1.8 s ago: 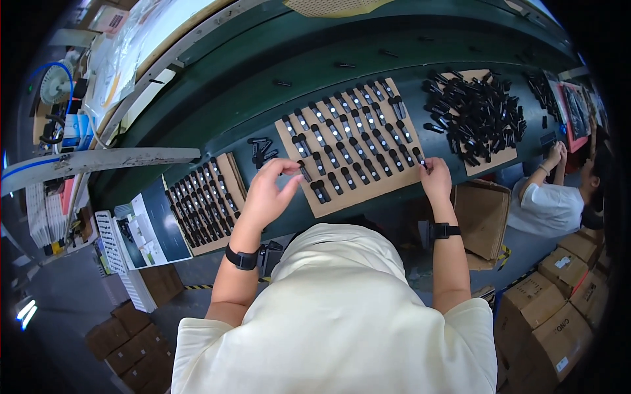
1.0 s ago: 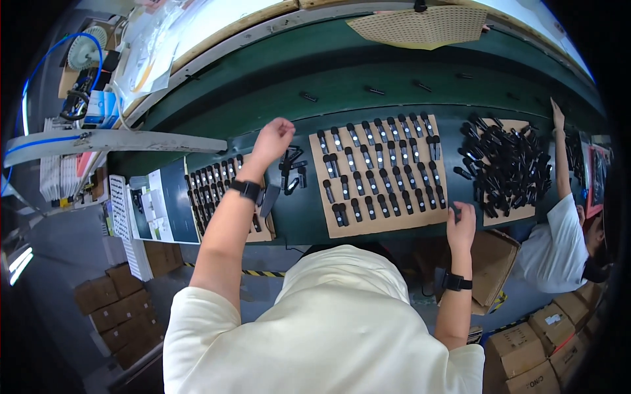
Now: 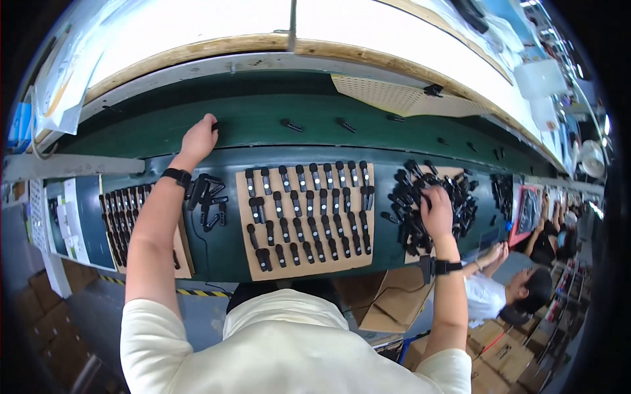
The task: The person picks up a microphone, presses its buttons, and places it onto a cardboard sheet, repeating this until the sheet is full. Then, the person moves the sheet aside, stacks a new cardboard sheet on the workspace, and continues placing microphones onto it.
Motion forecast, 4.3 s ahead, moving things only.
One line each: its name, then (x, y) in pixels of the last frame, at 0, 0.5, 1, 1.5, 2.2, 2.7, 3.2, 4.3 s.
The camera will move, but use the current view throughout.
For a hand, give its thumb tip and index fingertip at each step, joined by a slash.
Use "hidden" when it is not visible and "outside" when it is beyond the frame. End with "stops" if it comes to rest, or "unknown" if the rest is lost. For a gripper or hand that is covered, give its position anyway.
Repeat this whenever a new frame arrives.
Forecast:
black microphone: (214, 125) (282, 115) (303, 137) (334, 170) hidden hidden hidden hidden
black microphone: (292, 125) (292, 125) (275, 124) (342, 140) (410, 212) hidden hidden hidden
black microphone: (346, 125) (346, 125) (328, 124) (414, 161) (443, 237) hidden hidden hidden
black microphone: (395, 118) (367, 126) (334, 136) (410, 174) hidden hidden hidden hidden
left hand: (216, 131)/(213, 126) (266, 126)/(267, 123) (258, 144)/(266, 144) (318, 171)/(334, 156) (406, 217)/(406, 207) (406, 219)/(412, 207) (404, 234)/(410, 226) (305, 263)/(302, 246)
right hand: (424, 199)/(425, 193) (373, 127)/(373, 113) (340, 139)/(336, 132) (409, 181)/(415, 171) (437, 235)/(442, 232) (412, 295)/(418, 293) (402, 302)/(405, 303) (466, 302)/(465, 298)

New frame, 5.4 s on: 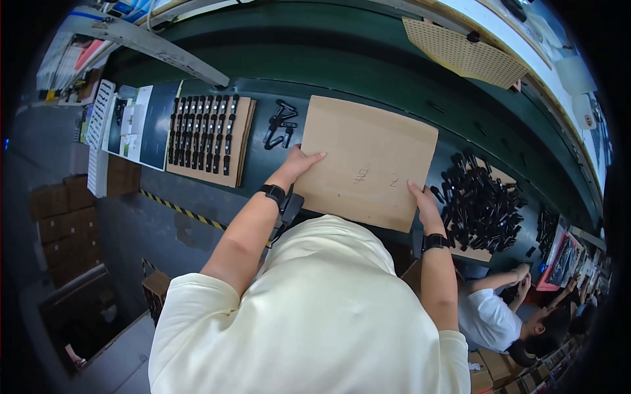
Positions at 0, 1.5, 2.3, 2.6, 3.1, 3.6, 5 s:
cardboard sheet with handwriting: (365, 163) (363, 159) (206, 142) (182, 137) (194, 131) (200, 132) (192, 130)
left hand: (324, 154)/(314, 146) (325, 151)/(319, 146) (178, 147)/(183, 142) (151, 146)/(156, 141) (161, 137)/(167, 133) (168, 135)/(173, 132) (170, 185)/(156, 170)
right hand: (408, 181)/(413, 181) (412, 178)/(417, 171) (254, 146)/(268, 136) (210, 145)/(233, 140) (215, 145)/(242, 142) (222, 151)/(255, 141) (232, 60)/(227, 54)

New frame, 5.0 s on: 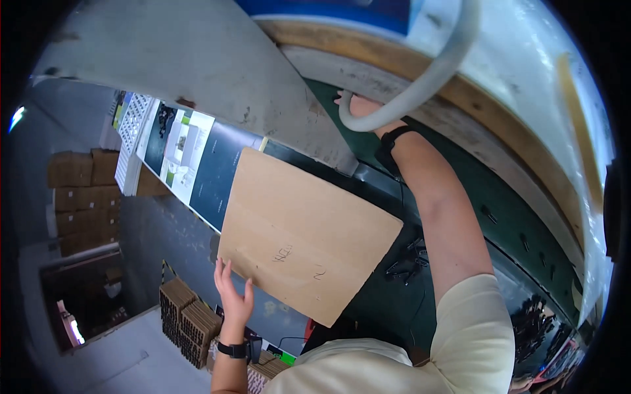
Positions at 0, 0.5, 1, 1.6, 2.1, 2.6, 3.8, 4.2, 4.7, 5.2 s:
small bunch of black microphones: (407, 261) (407, 261) (391, 254) (413, 269) (471, 300) (476, 301) hidden hidden hidden hidden
black microphone: hidden (424, 166) (412, 244) hidden hidden hidden hidden hidden hidden hidden
black microphone: (525, 242) (525, 242) (525, 242) (525, 242) (525, 242) (525, 242) (525, 242) (525, 242) (476, 204) hidden
black microphone: (541, 258) (541, 258) (541, 258) (541, 258) (541, 258) (541, 258) (541, 258) (525, 248) (498, 233) hidden
black microphone: (552, 272) (552, 272) (552, 272) (552, 272) (552, 272) (552, 272) (552, 272) (535, 262) (507, 247) hidden
left hand: (247, 281)/(229, 260) (287, 289)/(275, 266) (386, 289)/(379, 259) (409, 276)/(406, 246) (455, 313)/(464, 293) (473, 303)/(472, 295) (416, 160)/(403, 139) (431, 162)/(420, 150) (485, 221)/(492, 207) (483, 344)/(501, 330)
right hand: (347, 110)/(340, 97) (426, 169)/(417, 156) (396, 267)/(398, 237) (414, 280)/(416, 265) (469, 308)/(477, 299) (474, 313)/(487, 302) (527, 290)/(543, 284) (495, 217)/(507, 206) (503, 242)/(506, 233) (501, 335)/(498, 321)

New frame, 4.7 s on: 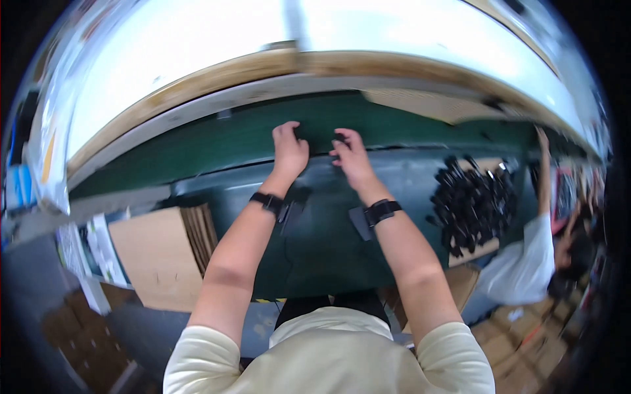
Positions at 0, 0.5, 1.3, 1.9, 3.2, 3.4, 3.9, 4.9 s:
plain cardboard sheet: hidden hidden hidden hidden (366, 206) (327, 230) stops
left hand: (301, 141)/(297, 126) (412, 247)/(421, 220) (388, 228)/(389, 200) unknown
right hand: (334, 143)/(334, 133) (428, 225)/(411, 213) (494, 222)/(501, 216) (445, 301)/(453, 301) (436, 200)/(436, 193) (414, 208)/(416, 193) (354, 300)/(348, 297) (314, 268)/(307, 260)

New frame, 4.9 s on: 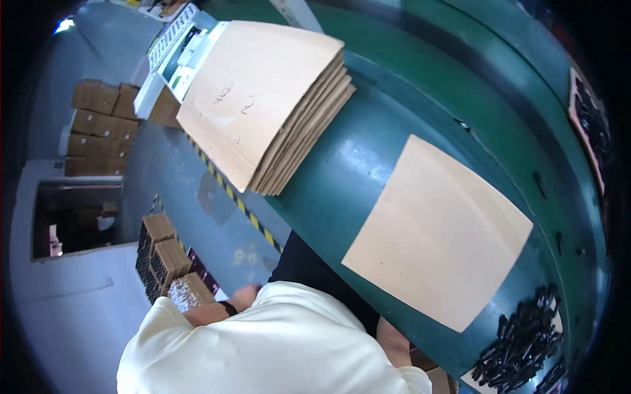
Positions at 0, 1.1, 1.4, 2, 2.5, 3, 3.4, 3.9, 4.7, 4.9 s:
plain cardboard sheet: (439, 231) (452, 242) (445, 244) stops
black microphone: (540, 184) (540, 184) (540, 184) (483, 186) (468, 218) (467, 220) (469, 225) (462, 202) (448, 172) (450, 169)
left hand: (261, 289)/(262, 285) (400, 251)/(434, 223) (442, 249)/(462, 221) (457, 205)/(464, 193) (457, 220)/(467, 209) (452, 221)/(463, 213) (451, 225)/(463, 214) (415, 244)/(437, 223) (415, 249)/(434, 223) (414, 249)/(431, 224)
right hand: (351, 261)/(353, 248) (426, 351)/(431, 341) (503, 225)/(507, 213) (484, 198)/(491, 188) (465, 227)/(475, 215) (461, 229)/(472, 220) (463, 227)/(475, 220) (465, 210)/(473, 200) (442, 190)/(448, 178) (443, 187)/(451, 174)

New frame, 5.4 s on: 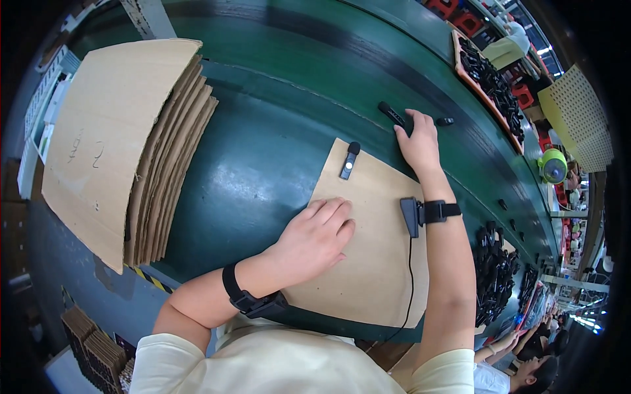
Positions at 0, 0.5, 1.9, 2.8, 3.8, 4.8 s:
black microphone: (394, 116) (355, 218) (376, 182) (366, 169) stops
black microphone: (445, 121) (445, 121) (445, 121) (445, 121) (389, 149) (383, 276)
left hand: (338, 256)/(354, 225) (339, 233)/(347, 202) (331, 244)/(337, 223) (328, 246)/(334, 225) (335, 238)/(339, 219) (347, 266)/(365, 251)
right hand: (402, 126)/(407, 117) (372, 230)/(375, 209) (380, 200)/(382, 185) (370, 180)/(374, 166) (390, 161)/(399, 149) (360, 267)/(375, 256)

